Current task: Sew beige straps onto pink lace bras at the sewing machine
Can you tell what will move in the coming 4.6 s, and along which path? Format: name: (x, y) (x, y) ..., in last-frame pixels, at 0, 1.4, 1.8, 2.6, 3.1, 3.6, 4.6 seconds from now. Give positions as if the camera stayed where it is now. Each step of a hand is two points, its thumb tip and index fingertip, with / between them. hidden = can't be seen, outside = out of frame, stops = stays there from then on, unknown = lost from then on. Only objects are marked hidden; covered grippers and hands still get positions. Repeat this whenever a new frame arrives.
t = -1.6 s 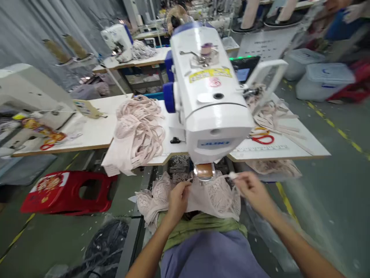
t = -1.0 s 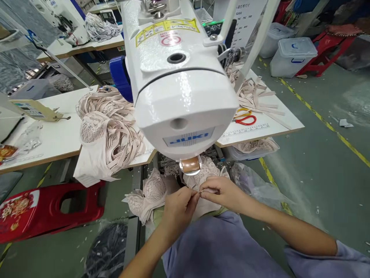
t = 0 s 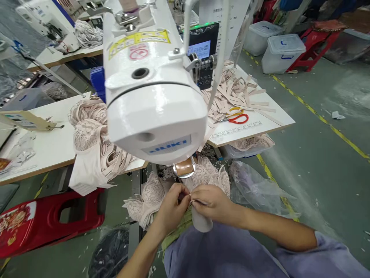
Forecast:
pink lace bra: (206, 188) (200, 191) (201, 188) (193, 188) (192, 188) (200, 186) (199, 182)
beige strap: (198, 202) (204, 185) (203, 185) (188, 174) (191, 173) hidden hidden
left hand: (191, 197)/(190, 203) (191, 192)/(194, 193) (191, 187)/(192, 193) (176, 179)/(182, 172) (174, 177)/(185, 172) (181, 176)/(187, 165) (178, 179)/(178, 169)
right hand: (193, 204)/(194, 211) (199, 190)/(197, 195) (196, 189)/(194, 192) (190, 169)/(184, 168) (194, 175)/(194, 161) (192, 160)/(181, 155) (194, 159)/(187, 150)

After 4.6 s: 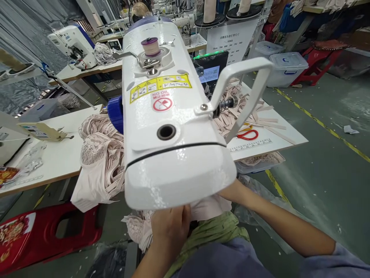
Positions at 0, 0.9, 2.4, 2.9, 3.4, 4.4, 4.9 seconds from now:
pink lace bra: (208, 207) (195, 236) (214, 217) (215, 214) (211, 223) (203, 218) (207, 220)
red and yellow scissors: (246, 134) hidden hidden (242, 144) (250, 223) (208, 229) (229, 215)
beige strap: hidden (165, 218) (189, 206) (192, 205) (186, 206) (185, 205) (184, 200)
left hand: (184, 202)/(184, 190) (166, 229)/(172, 237) (189, 210)/(186, 222) (192, 210)/(194, 210) (188, 205)/(191, 209) (189, 205)/(190, 218) (182, 204)/(185, 208)
right hand: (202, 180)/(194, 170) (180, 264)/(174, 244) unknown

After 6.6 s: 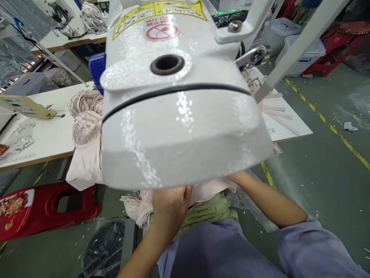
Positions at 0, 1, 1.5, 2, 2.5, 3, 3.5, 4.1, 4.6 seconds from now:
pink lace bra: (209, 190) (206, 183) (208, 182) (210, 183) (209, 187) (212, 197) (214, 206) (217, 214) (204, 224)
beige strap: hidden (183, 176) (187, 171) (186, 172) (191, 174) hidden hidden hidden hidden
beige strap: hidden hidden hidden hidden hidden hidden hidden (245, 152) (217, 199)
left hand: (187, 182)/(186, 174) (185, 184)/(182, 177) (191, 183)/(189, 178) (189, 184)/(189, 179) (186, 189)/(187, 183) unknown
right hand: (191, 150)/(192, 152) (191, 152)/(190, 153) (195, 150)/(196, 152) (199, 152)/(199, 155) (213, 164)/(212, 162) unknown

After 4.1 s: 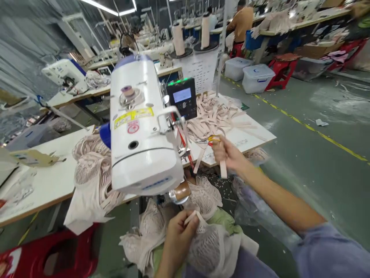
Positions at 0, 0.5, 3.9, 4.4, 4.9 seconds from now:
pink lace bra: (211, 228) (198, 239) (197, 225) (197, 227) (193, 213)
beige strap: (223, 164) (203, 210) hidden hidden hidden
left hand: (198, 218)/(197, 228) (200, 222)/(194, 239) (181, 202)/(184, 190) (181, 198)/(185, 189) (177, 203)/(181, 200)
right hand: (210, 135)/(213, 145) (202, 189)/(201, 191) unknown

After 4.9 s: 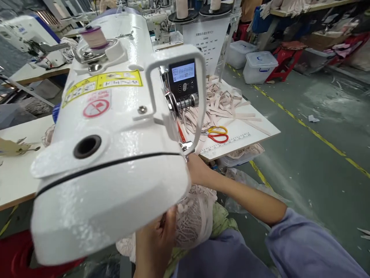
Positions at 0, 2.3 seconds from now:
pink lace bra: (192, 216) (197, 206)
left hand: (174, 206)/(178, 201) (188, 208)/(183, 189)

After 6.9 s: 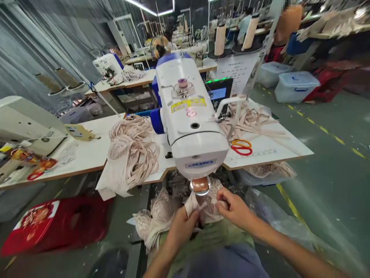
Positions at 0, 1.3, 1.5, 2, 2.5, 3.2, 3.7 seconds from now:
pink lace bra: (205, 203) (206, 205) (207, 203) (207, 201) (209, 201) (206, 202) (195, 198)
left hand: (203, 213)/(201, 222) (205, 215)/(204, 222) (207, 216)/(205, 217) (206, 212)/(206, 216) (209, 212)/(207, 219) (205, 209)/(203, 206) unknown
right hand: (216, 210)/(216, 211) (208, 217)/(205, 219) (208, 216)/(209, 220) (216, 210)/(216, 208) (214, 214)/(212, 212) (216, 210)/(217, 214) (211, 190)/(213, 194)

